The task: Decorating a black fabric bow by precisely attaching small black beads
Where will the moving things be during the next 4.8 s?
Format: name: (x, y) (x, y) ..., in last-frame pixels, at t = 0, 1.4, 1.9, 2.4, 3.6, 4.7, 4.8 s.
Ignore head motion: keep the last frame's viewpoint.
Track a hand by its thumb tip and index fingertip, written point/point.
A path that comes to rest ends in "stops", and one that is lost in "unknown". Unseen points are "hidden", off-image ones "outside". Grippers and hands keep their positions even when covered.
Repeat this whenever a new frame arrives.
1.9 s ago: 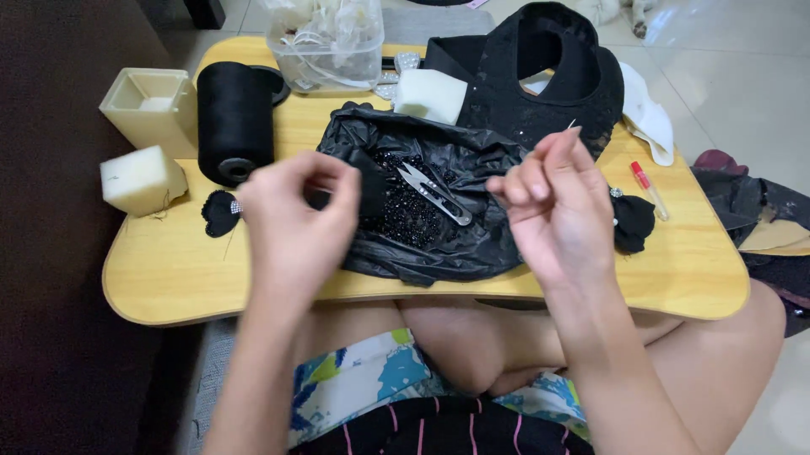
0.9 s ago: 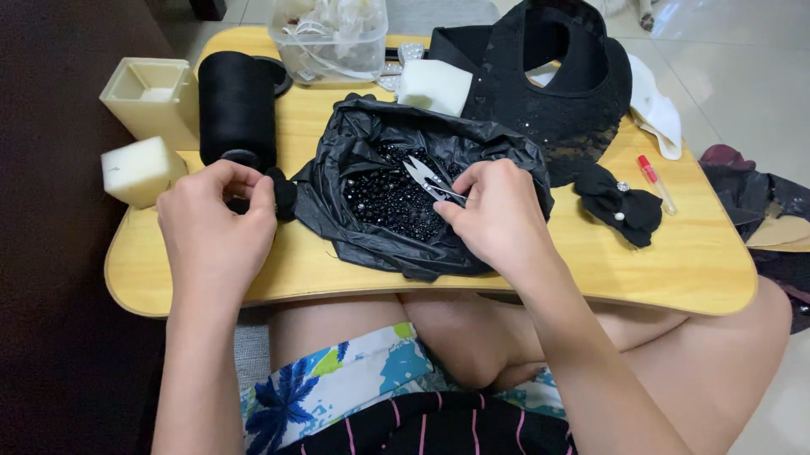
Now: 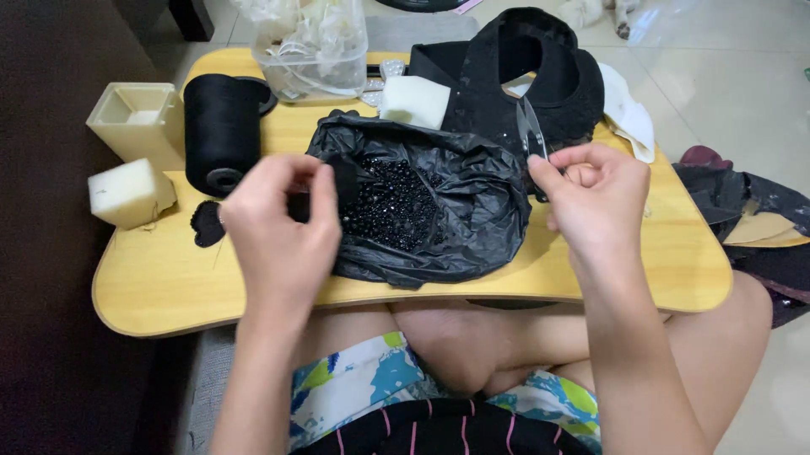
black fabric bow with round rhinestone: (339, 190) (273, 201) (256, 210) (258, 209) (251, 229) stops
metal thread snips: (533, 139) hidden hidden hidden hidden (542, 211) (542, 211)
sewing needle with thread: hidden hidden hidden (535, 133) (454, 217) (439, 230) (441, 232)
left hand: (321, 177)/(321, 173) (250, 183)/(252, 183) (232, 191)/(233, 190) (237, 202)/(234, 195) (389, 222)/(387, 224) (377, 228)/(381, 224) (378, 230)/(382, 225)
right hand: (540, 160)/(550, 169) (458, 191)/(447, 192) (519, 157)/(501, 162) (535, 151)/(513, 147) (464, 221)/(460, 219) (458, 242)/(443, 238) (460, 243)/(443, 238)

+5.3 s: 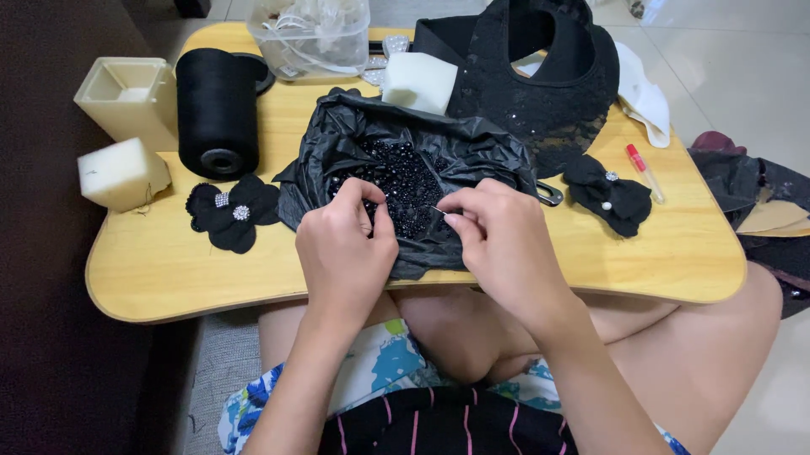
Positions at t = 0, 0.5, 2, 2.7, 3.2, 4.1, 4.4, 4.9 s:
sewing needle with thread: (438, 210) (435, 214) (430, 213) (428, 208) (425, 208) (419, 213) (435, 203) (426, 220)
right hand: (455, 220)/(437, 216) (456, 223)/(437, 222) (446, 214)/(434, 216) (441, 215)/(434, 219) (440, 212)/(430, 216) (435, 217)/(415, 216) (455, 211)/(444, 212) (445, 225)/(434, 230)

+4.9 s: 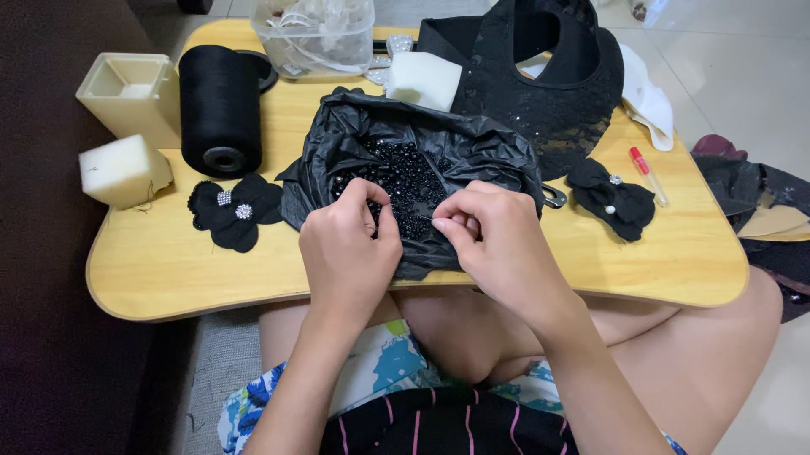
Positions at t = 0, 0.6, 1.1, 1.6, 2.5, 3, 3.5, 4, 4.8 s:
sewing needle with thread: (428, 220) (423, 221) (426, 217) (438, 219) (437, 220) (437, 221) (435, 217) (455, 168) (478, 161)
left hand: (380, 216)/(385, 210) (382, 217)/(386, 212) (381, 216)/(385, 212) (381, 217)/(385, 211) (380, 217)/(384, 212) (380, 218)/(384, 213) (382, 211)/(385, 208) (434, 165)/(445, 155) (441, 167)/(473, 158)
right hand: (446, 226)/(435, 230) (441, 226)/(421, 224) (443, 222)/(432, 224) (460, 227)/(448, 229) (455, 229)/(439, 227) (454, 227)/(439, 227) (452, 222)/(435, 221) (471, 181)/(455, 175) (473, 170)/(455, 170)

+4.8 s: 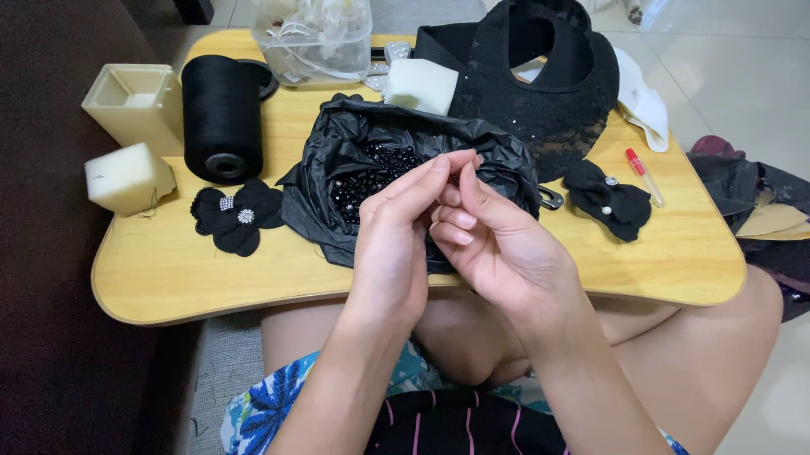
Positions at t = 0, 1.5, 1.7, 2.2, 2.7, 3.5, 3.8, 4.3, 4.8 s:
black fabric bow with round rhinestone: (247, 216) (247, 216) (266, 211) (313, 200) (412, 271) (412, 240) (422, 229) (441, 235) (438, 231)
sewing needle with thread: (475, 161) (504, 168) (599, 128) (606, 127) (598, 275) (598, 275) hidden hidden hidden
left hand: (438, 168)/(471, 158) (422, 183)/(429, 186) (326, 149)/(326, 155) (277, 152)/(289, 154) (405, 208)/(412, 212) (404, 180)/(419, 185) (403, 176)/(411, 170) (448, 225)/(450, 187) (420, 191)/(431, 198)
right hand: (470, 170)/(453, 171) (531, 153)/(526, 154) (606, 127)/(587, 132) (624, 125)/(609, 125) (407, 208)/(397, 200) (441, 198)/(434, 203) (455, 180)/(443, 193) (458, 186)/(447, 193) (462, 187)/(449, 202)

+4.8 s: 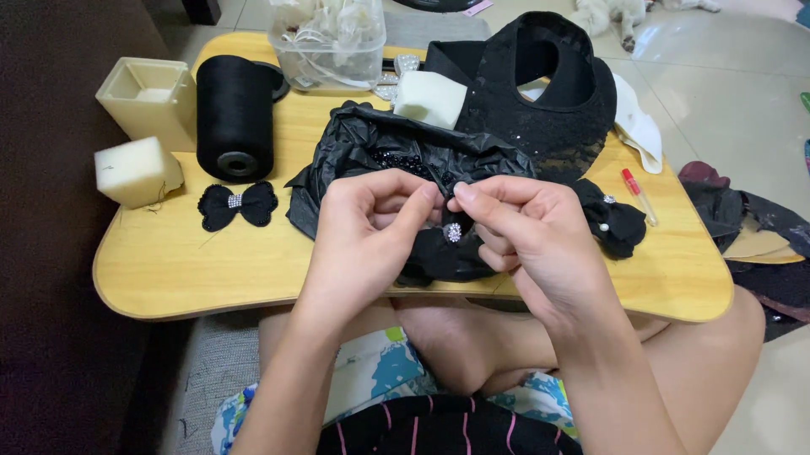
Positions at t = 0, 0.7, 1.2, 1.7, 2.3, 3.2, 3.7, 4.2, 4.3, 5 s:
black fabric bow with round rhinestone: (452, 234) (445, 231) (468, 233) (449, 237) (452, 243) (442, 236) (453, 238) stops
left hand: (429, 197)/(439, 205) (429, 208)/(433, 208) (266, 194)/(270, 195) (212, 206)/(225, 190) (433, 226)/(436, 200) (424, 215)/(430, 218) (438, 219)/(443, 222) (438, 231)/(440, 222) (435, 229)/(437, 222) (436, 226)/(436, 213)
right hand: (469, 195)/(456, 209) (481, 191)/(468, 208) (479, 189)/(469, 203) (465, 194)/(453, 210) (446, 213)/(438, 218) (443, 206)/(454, 191) (448, 208)/(456, 204) (450, 209)/(458, 209) (451, 210)/(460, 210) (467, 212)/(469, 201)

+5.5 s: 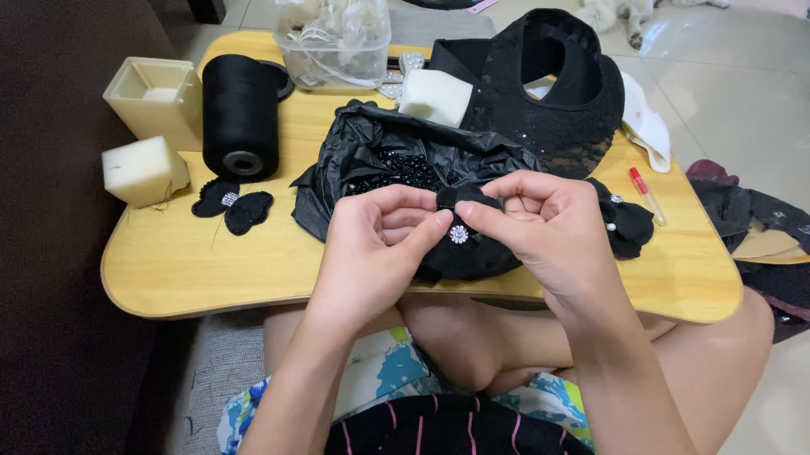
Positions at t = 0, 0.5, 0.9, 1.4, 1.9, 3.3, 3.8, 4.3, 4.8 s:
black fabric bow with round rhinestone: (458, 234) (471, 235) (473, 238) (463, 236) (446, 231) (280, 189) (416, 206) (425, 208) (430, 209)
sewing needle with thread: hidden hidden hidden hidden hidden hidden (413, 183) (424, 188) (430, 190)
left hand: (442, 224)/(441, 212) (443, 220)/(445, 216) (452, 219)/(448, 219) (443, 216)/(442, 217) (426, 211)/(424, 210) (248, 175)/(241, 164) (396, 190)/(396, 185) (410, 195)/(406, 188) (414, 193)/(411, 191)
right hand: (472, 213)/(480, 201) (476, 213)/(482, 197) (479, 213)/(483, 197) (504, 188)/(498, 189) (502, 188)/(495, 187) (601, 134)/(576, 152) (423, 205)/(419, 210) (436, 206)/(433, 212) (443, 204)/(441, 217)

